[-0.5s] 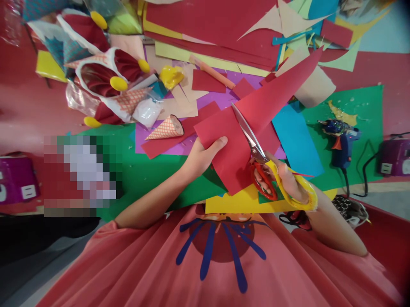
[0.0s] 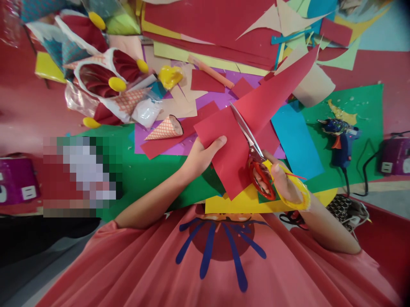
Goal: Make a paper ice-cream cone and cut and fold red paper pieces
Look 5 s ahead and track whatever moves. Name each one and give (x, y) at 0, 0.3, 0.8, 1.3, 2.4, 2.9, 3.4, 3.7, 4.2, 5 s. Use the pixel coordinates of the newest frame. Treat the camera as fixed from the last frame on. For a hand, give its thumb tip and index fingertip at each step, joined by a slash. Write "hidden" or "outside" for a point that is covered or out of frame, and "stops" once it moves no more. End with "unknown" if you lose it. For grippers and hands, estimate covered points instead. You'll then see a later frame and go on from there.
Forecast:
scissors with red and yellow handles: (264, 165) (263, 165) (263, 165) (295, 154) (275, 80) stops
rectangular red paper strip: (227, 149) (226, 149) (225, 149) (224, 149) (220, 135) (230, 121) (239, 120) (251, 120) (252, 139) (249, 144)
large pointed red paper sheet: (270, 94) (269, 92) (269, 92) (235, 87) stops
left hand: (225, 137)/(225, 136) (225, 135)/(224, 135) (224, 135)/(223, 131) (222, 139)/(219, 131) (213, 122)/(216, 122) (200, 112)/(198, 119) (207, 119)/(190, 93) (221, 137)/(224, 128) (225, 152)/(227, 151) (239, 160)/(240, 143)
right hand: (270, 163)/(259, 173) (268, 162)/(260, 174) (266, 162)/(258, 172) (318, 133)/(270, 151) (254, 149)/(252, 132) (267, 138)/(270, 142) (272, 124)/(275, 127) (290, 112)/(291, 110) (234, 158)/(236, 151) (245, 133)/(246, 137)

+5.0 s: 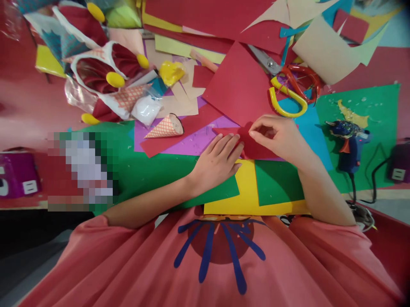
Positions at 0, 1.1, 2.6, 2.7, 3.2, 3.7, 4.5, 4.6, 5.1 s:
left hand: (240, 161)/(242, 144) (243, 165)/(244, 141) (243, 166)/(245, 141) (243, 166)/(245, 141) (241, 163)/(244, 143) (240, 155)/(242, 129) (233, 121)/(229, 129) (234, 121)/(229, 129) (237, 121)/(225, 132)
right hand: (248, 134)/(249, 138) (253, 137)/(241, 133) (254, 131)/(244, 127) (252, 129)/(245, 127) (245, 124)/(246, 126) (245, 128)/(247, 134) (251, 127)/(252, 134) stops

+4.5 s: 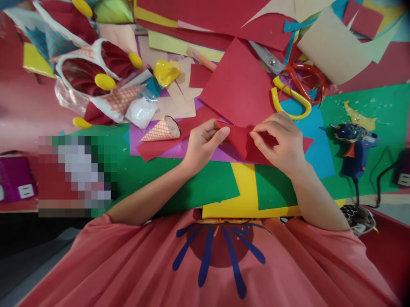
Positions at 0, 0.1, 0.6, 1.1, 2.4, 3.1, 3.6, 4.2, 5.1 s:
rectangular red paper strip: (255, 148) (255, 148) (254, 150) (253, 151) (255, 152) (258, 155) (256, 155) (255, 155) (249, 156)
left hand: (231, 127)/(228, 133) (233, 127)/(228, 133) (236, 127)/(223, 136) (225, 122)/(220, 133) (218, 119)/(216, 126) (228, 124)/(222, 132) unknown

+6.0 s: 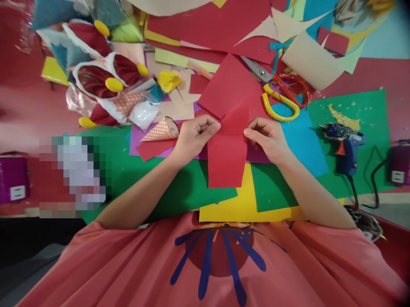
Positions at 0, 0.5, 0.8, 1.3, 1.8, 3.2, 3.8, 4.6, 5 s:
left hand: (226, 123)/(216, 134) (222, 132)/(228, 131) (223, 135)/(230, 129) (227, 138)/(233, 130) (224, 129)/(226, 126) (226, 132)/(226, 127) (224, 132)/(224, 122) (220, 137)/(227, 124) (223, 129)/(226, 130)
right hand: (240, 130)/(249, 136) (239, 133)/(248, 138) (242, 137)/(243, 118) (239, 141)/(231, 112) (244, 133)/(251, 86) (242, 131)/(237, 127) (241, 134)/(240, 117) (242, 138)/(239, 124) (237, 137)/(235, 129)

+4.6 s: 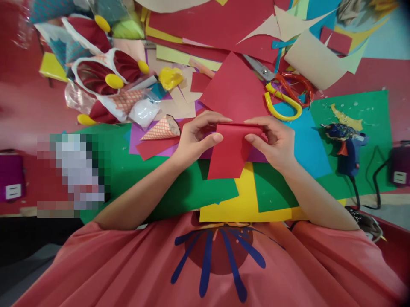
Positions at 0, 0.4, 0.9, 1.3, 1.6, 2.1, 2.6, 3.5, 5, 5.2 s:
rectangular red paper strip: (231, 149) (228, 152) (230, 152) (232, 152) (232, 152) (234, 152) (233, 152) (235, 160) (231, 165) (233, 159)
left hand: (222, 136)/(229, 122) (225, 127)/(228, 129) (226, 124)/(226, 132) (226, 124)/(225, 134) (228, 124)/(225, 135) (228, 128)/(225, 134) (228, 129)/(225, 134) (230, 135)/(226, 141) (229, 142)/(229, 146) (228, 132)/(224, 140)
right hand: (244, 136)/(241, 123) (240, 136)/(237, 128) (239, 133)/(236, 130) (240, 132)/(237, 130) (241, 132)/(238, 130) (241, 131)/(239, 129) (241, 131)/(239, 130) (236, 137)/(237, 142) (235, 142)/(238, 146) (239, 137)/(243, 141)

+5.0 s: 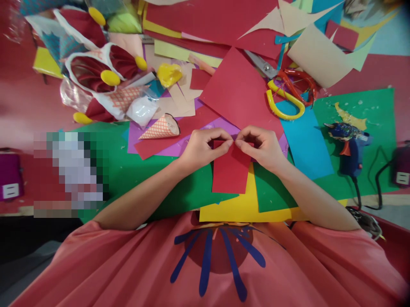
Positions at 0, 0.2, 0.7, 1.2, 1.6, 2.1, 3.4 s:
rectangular red paper strip: (231, 165) (234, 159) (233, 161) (229, 152) (232, 156) (236, 153) (238, 131)
left hand: (230, 141)/(230, 145) (228, 131)/(224, 139) (236, 135)/(227, 144) (224, 121)/(221, 132) (232, 128)/(226, 137) (226, 122)/(213, 133) (222, 127)/(224, 118)
right hand: (235, 142)/(238, 146) (240, 136)/(243, 141) (239, 137)/(243, 142) (255, 118)/(255, 127) (241, 131)/(242, 138) (249, 125)/(249, 132) (257, 122)/(255, 119)

